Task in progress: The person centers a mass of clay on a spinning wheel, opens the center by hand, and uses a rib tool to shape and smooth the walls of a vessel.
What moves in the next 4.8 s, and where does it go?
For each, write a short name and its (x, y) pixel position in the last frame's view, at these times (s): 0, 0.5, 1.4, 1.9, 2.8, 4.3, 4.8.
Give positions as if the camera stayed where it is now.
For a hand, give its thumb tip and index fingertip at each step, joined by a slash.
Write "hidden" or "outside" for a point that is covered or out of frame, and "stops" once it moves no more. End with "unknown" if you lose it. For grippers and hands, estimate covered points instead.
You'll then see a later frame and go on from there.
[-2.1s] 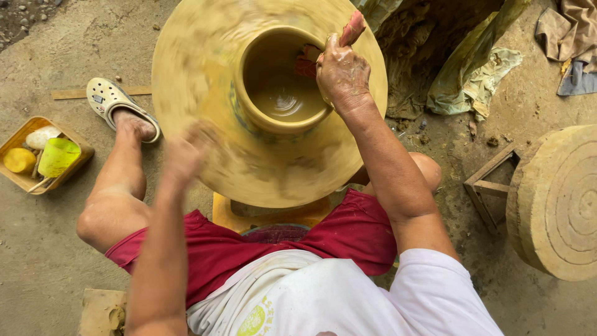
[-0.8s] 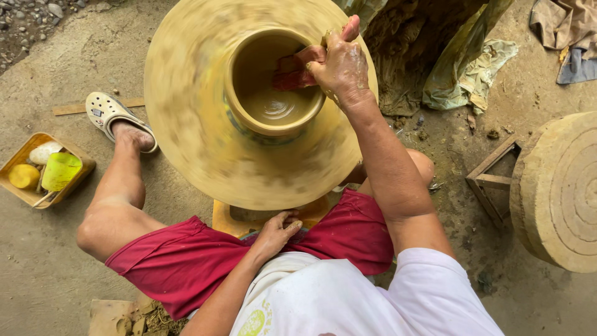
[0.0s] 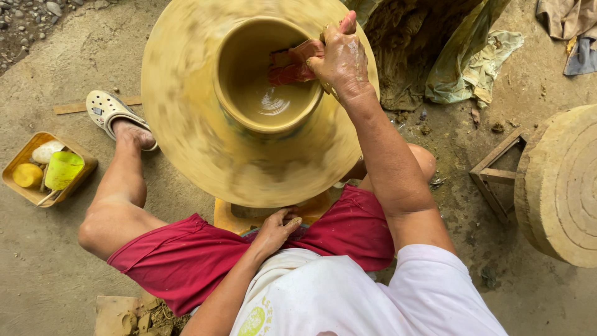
red smoothing cloth: (303, 59) (303, 58) (458, 18) (524, 252) (440, 251) hidden hidden
left hand: (299, 219)/(295, 208) (299, 219)/(295, 207) (302, 214)/(300, 201) (301, 218)/(300, 204) (283, 230)/(284, 212) (285, 219)/(285, 207) (285, 220)/(286, 208)
right hand: (317, 55)/(327, 42) (317, 53)/(329, 42) (457, 19)/outside (518, 222)/(531, 217) (447, 233)/(452, 227) (294, 107)/(292, 98) (293, 111)/(290, 97)

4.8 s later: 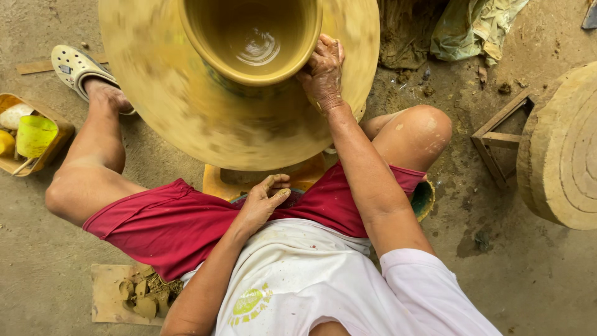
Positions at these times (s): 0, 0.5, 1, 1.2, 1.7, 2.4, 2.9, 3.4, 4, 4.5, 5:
left hand: (287, 192)/(288, 179) (287, 193)/(288, 179) (288, 193)/(288, 180) (289, 193)/(288, 179) (288, 193)/(287, 179) (288, 192)/(287, 178) (289, 191)/(288, 176) (289, 197)/(291, 185) (277, 194)/(278, 181) (277, 201)/(278, 186) (275, 203)/(277, 188)
right hand: (296, 69)/(293, 51) (295, 67)/(293, 47) (299, 68)/(291, 47) (299, 70)/(292, 53) (303, 64)/(295, 47) (296, 64)/(290, 47) (289, 72)/(296, 54) outside (463, 135)/(472, 130) (386, 199)/(388, 199) (381, 190)/(385, 189)

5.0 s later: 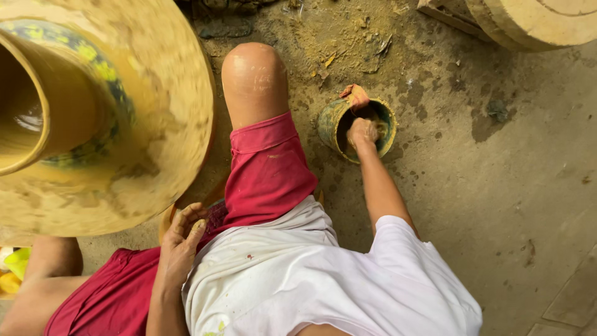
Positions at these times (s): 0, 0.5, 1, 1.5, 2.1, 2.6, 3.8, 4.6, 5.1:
round pottery wheel: (61, 98) (61, 98) (61, 98) (88, 109) (66, 103) stops
flat wooden rib tool: hidden hidden (352, 149) (487, 126) (141, 40) (138, 50) (126, 53) stops
left hand: (202, 222)/(200, 206) (200, 220)/(198, 205) (187, 214)/(186, 203) (14, 195)/(40, 195) (86, 205)/(82, 190) (26, 28)/(84, 66) (37, 10)/(84, 55) (48, 10)/(66, 48) (44, 10)/(65, 46)
right hand: (351, 133)/(355, 129) (353, 133)/(355, 128) (359, 166)/(351, 146) (487, 137)/(495, 129) (145, 55)/(145, 42) (147, 60)/(133, 52) (128, 67)/(105, 47) (117, 59)/(107, 59) (115, 59)/(103, 53)

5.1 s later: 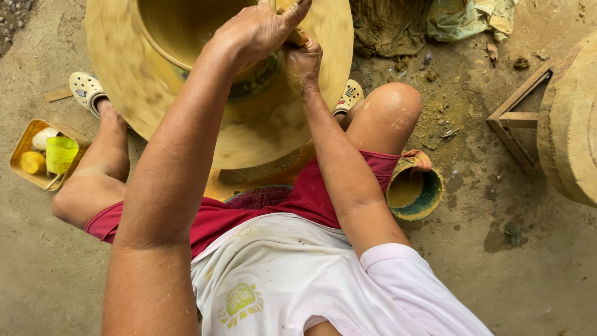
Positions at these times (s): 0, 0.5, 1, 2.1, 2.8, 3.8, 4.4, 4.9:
flat wooden rib tool: (297, 37) (297, 37) (294, 26) (292, 26) (293, 38) (293, 38) (292, 50) (287, 62)
left hand: (311, 3)/(266, 15) (313, 9)/(263, 14) (316, 19)/(269, 36) (312, 33)/(265, 32) (288, 26)/(274, 53) (293, 27)/(277, 52) (293, 29)/(270, 57) (260, 25)/(241, 28)
right hand: (282, 40)/(279, 32) (283, 40)/(281, 40) (283, 43)/(285, 46) (286, 40)/(290, 48) (280, 44)/(281, 22) (279, 43)/(282, 22) (278, 48)/(281, 33) (291, 63)/(293, 49)

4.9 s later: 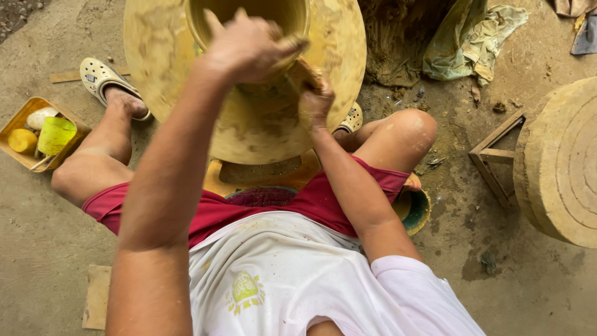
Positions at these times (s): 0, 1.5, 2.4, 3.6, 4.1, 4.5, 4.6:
left hand: (298, 36)/(275, 38) (174, 256)/(176, 256) (212, 238)/(206, 238) (32, 241)/(44, 240) unknown
right hand: (308, 77)/(312, 65) (454, 155)/(458, 149) (560, 100)/(555, 95) (35, 150)/outside (70, 6)/outside unknown

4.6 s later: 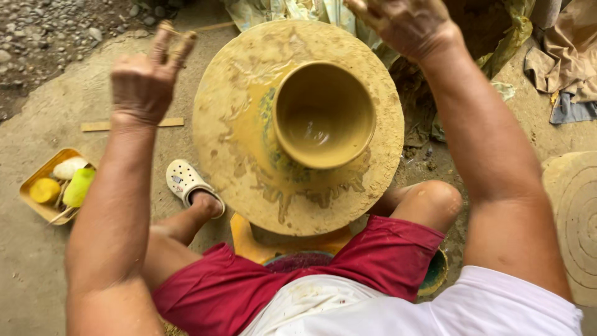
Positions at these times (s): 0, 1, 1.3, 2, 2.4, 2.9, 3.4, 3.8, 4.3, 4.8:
wet clay pot: (324, 116) (324, 116) (324, 116) (324, 116) (324, 116) (324, 116) (324, 116) (306, 92) (292, 90) (294, 85)
thin cutting string: (219, 26) (263, 114) (272, 131) (312, 162) (196, 234) (47, 325) (130, 227) hidden hidden hidden
left hand: (160, 49)/(192, 33) (256, 141)/(256, 142) (268, 158)/(266, 155) (322, 175)/(312, 146) (47, 227)/(69, 218) outside/(5, 325) (146, 227)/(90, 212) (289, 146)/(244, 104) (284, 134)/(250, 103) (279, 133)/(258, 111)

